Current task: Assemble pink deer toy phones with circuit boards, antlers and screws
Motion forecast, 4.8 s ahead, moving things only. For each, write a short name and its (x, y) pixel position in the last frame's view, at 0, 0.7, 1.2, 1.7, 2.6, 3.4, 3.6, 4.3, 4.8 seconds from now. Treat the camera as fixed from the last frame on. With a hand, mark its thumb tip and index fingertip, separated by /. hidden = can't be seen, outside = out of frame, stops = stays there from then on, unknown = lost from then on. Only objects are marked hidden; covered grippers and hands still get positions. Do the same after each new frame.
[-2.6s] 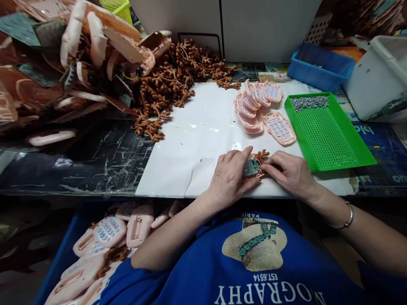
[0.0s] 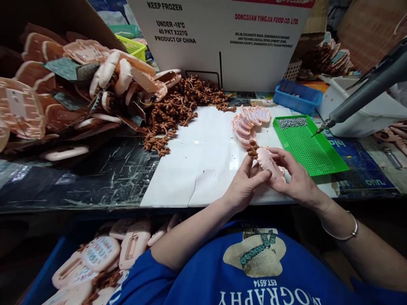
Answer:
pink deer toy phone with antlers: (268, 165) (266, 160) (267, 162) (256, 171) (252, 171) (259, 175) (261, 169) (255, 166) (259, 161)
left hand: (271, 171)/(264, 149) (242, 162)/(237, 152) (243, 163)/(240, 155) (239, 159)/(261, 156) (252, 174)/(250, 159) (249, 168)/(252, 157) (258, 170)/(257, 158) (249, 158)/(249, 149) (263, 168)/(257, 154)
right hand: (265, 178)/(269, 149) (262, 165)/(269, 148) (266, 169)/(269, 150) (252, 182)/(258, 156) (257, 178)/(255, 154) (260, 164)/(253, 160) (266, 162)/(259, 157) (263, 169)/(260, 163) (263, 170)/(259, 167)

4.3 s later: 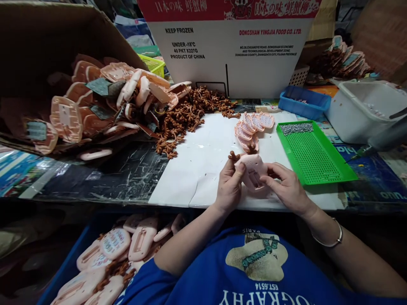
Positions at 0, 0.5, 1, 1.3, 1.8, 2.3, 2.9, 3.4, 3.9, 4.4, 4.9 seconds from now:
pink deer toy phone with antlers: (252, 171) (257, 166) (246, 168) (260, 174) (289, 190) (288, 189) (288, 192) stops
grey electric screwdriver: (389, 137) (389, 137) (389, 137) outside outside outside outside outside outside outside outside
left hand: (245, 163)/(247, 154) (259, 173)/(255, 159) (243, 162)/(251, 156) (264, 169)/(266, 164) (299, 176)/(295, 175) (296, 173)/(291, 174) (297, 176)/(291, 174) (297, 176)/(291, 174) (294, 183)/(287, 173) (293, 180)/(286, 173) (293, 183)/(287, 177)

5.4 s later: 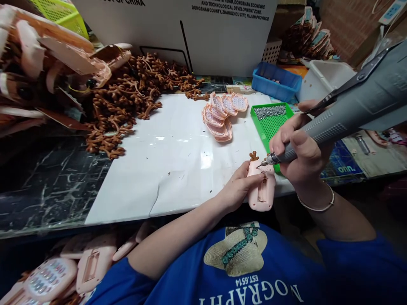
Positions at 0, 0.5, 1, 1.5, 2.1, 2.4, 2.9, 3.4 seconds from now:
pink deer toy phone with antlers: (261, 186) (260, 188) (258, 208) (253, 171) (250, 164) stops
grey electric screwdriver: (353, 108) (352, 111) outside (398, 103) (381, 131) (363, 129) outside (406, 101)
left hand: (269, 174)/(262, 167) (266, 175)/(262, 166) (267, 199)/(266, 191) (261, 179)/(261, 165) (259, 166)/(255, 155) stops
right hand: (290, 133)/(304, 110) (266, 151)/(274, 139) (336, 119)/(354, 106) (332, 122)/(346, 116) (315, 153)/(327, 124) (286, 160)/(298, 135) (312, 144)/(326, 119) (336, 119)/(352, 112)

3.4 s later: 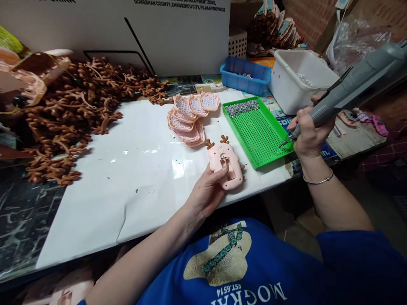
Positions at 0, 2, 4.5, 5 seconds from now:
pink deer toy phone with antlers: (226, 165) (182, 181) hidden hidden
grey electric screwdriver: (356, 85) (200, 102) stops
left hand: (232, 167)/(230, 153) (198, 191)/(195, 168) outside outside
right hand: (299, 110)/(314, 101) (229, 192)/(232, 163) unknown

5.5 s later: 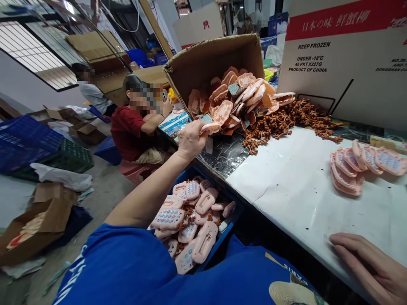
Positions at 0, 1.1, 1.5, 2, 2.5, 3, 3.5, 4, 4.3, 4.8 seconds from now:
pink phone back shell: (209, 127) (304, 186) (315, 194) (313, 201) (301, 194) (302, 196) (303, 189) (299, 190) (305, 196) (318, 209)
green circuit board: (207, 119) (297, 223) (304, 228) (303, 225) (295, 196) (302, 199) (310, 209) (324, 217) (339, 221) (345, 223)
small black wired speaker: hidden hidden (349, 231) (347, 234) (318, 213) (337, 216) (330, 222) hidden hidden hidden
left hand: (207, 130)/(207, 129) (309, 183)/(304, 179) (306, 195)/(304, 174) (300, 236)/(313, 202) (297, 208)/(295, 184) (302, 208)/(300, 189) (314, 227)/(311, 186) (314, 221)/(315, 189) (292, 200)/(310, 175) (311, 215)/(332, 195)

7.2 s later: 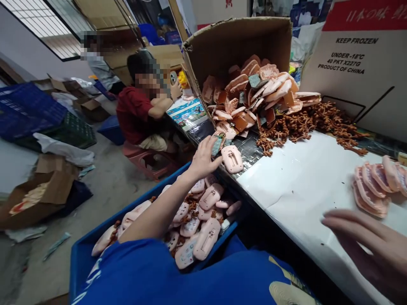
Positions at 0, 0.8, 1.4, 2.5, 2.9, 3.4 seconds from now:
pink phone back shell: (217, 144) (291, 188) (372, 256) (359, 248) (355, 235) (359, 238)
green circuit board: (217, 146) (282, 184) outside outside (390, 236) (406, 244)
small black wired speaker: hidden (296, 194) (361, 267) (373, 255) (379, 255) (351, 257)
left hand: (221, 158)/(219, 139) (277, 203)/(299, 168) (333, 258)/(372, 240) (333, 232)/(347, 207) (337, 230)/(338, 203) (334, 237)/(357, 216)
right hand: (334, 234)/(317, 225) (311, 196)/(303, 189) (371, 275)/(357, 255) (381, 263)/(378, 262) (387, 257)/(376, 252) (359, 261)/(359, 265)

